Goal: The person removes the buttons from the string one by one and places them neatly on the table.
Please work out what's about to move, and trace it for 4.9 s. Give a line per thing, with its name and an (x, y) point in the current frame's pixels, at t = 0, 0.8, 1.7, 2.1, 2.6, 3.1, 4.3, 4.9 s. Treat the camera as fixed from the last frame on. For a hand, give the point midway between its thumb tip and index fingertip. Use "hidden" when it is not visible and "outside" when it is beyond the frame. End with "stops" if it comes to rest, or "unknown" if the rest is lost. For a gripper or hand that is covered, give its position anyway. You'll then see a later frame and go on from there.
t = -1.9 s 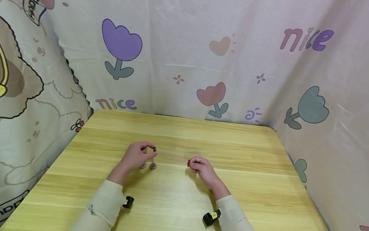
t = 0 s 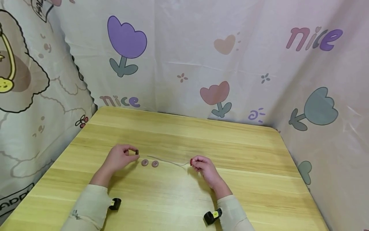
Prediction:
dark brown button: (137, 152) (135, 161) hidden hidden hidden (135, 161) stops
thin string with buttons: (170, 162) (170, 162) (170, 162) (170, 162) (171, 162) (175, 164) (158, 158) (158, 158)
left hand: (133, 155) (131, 163) (137, 156) (144, 154) (155, 154) (166, 155) (185, 167) (182, 163)

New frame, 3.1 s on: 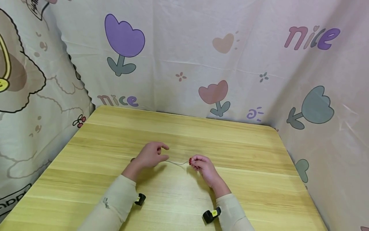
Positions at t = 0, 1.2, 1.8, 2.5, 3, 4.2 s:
bright red button: (190, 161) (190, 162) (190, 161) (188, 159) (180, 157) (162, 150)
thin string with buttons: (174, 163) (157, 158) (157, 158) (158, 157) (186, 160) (174, 156)
left hand: (165, 155) (184, 166) (181, 162) (186, 163) (178, 161) (159, 154)

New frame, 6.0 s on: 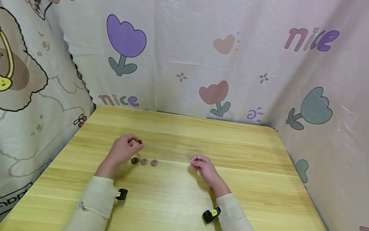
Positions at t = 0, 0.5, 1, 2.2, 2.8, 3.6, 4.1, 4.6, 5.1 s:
bright red button: (140, 142) (135, 143) (143, 157) (152, 171) stops
thin string with buttons: (168, 152) (169, 161) (169, 161) (170, 161) (170, 160) (169, 160) (173, 161) (181, 163) (185, 160)
left hand: (137, 145) (131, 147) (139, 160) (148, 176) (149, 177) (151, 170) (164, 164) (175, 163) (182, 164)

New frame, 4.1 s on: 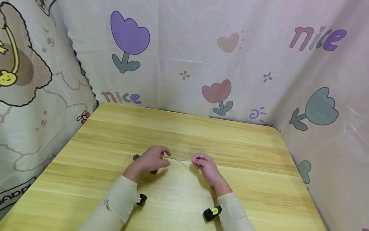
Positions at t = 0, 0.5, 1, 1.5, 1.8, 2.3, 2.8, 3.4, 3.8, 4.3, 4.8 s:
thin string with buttons: (174, 159) (182, 161) (187, 159) (188, 158) (187, 156) (185, 157) (184, 158) (183, 158) (183, 157) (183, 157) (185, 160)
left hand: (165, 162) (177, 161) (183, 162) (183, 158) (183, 156) (180, 155) (178, 156) (178, 156) (178, 156) (178, 156) (179, 161)
right hand: (190, 163) (190, 162) (190, 163) (188, 162) (184, 162) (184, 164) (184, 167) (184, 170) (184, 169) (184, 167) (187, 168)

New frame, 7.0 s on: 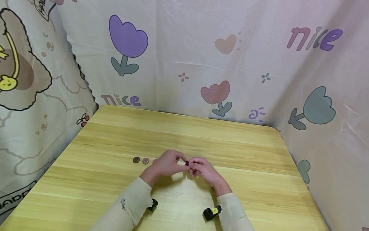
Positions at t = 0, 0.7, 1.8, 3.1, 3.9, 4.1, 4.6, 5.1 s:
dark maroon button: (187, 163) (181, 160) (168, 155) (156, 152) (150, 153) (149, 153) (145, 154) (140, 152)
thin string with buttons: (158, 157) (185, 163) (177, 161) (172, 159) (170, 159) stops
left hand: (185, 168) (180, 165) (166, 159) (154, 157) (147, 156) (145, 156) (142, 159) (137, 156)

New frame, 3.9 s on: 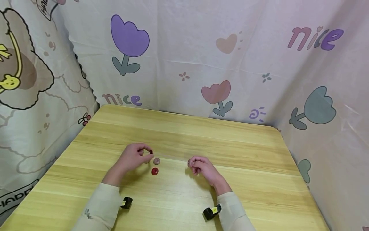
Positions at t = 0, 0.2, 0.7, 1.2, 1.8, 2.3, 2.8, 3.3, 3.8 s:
dark maroon button: (151, 152) (150, 152) (146, 153) (141, 151) (134, 150) (135, 154) (139, 165) (142, 168) (142, 169)
left hand: (148, 155) (146, 155) (143, 158) (138, 155) (131, 154) (130, 157) (135, 167) (138, 171) (139, 172)

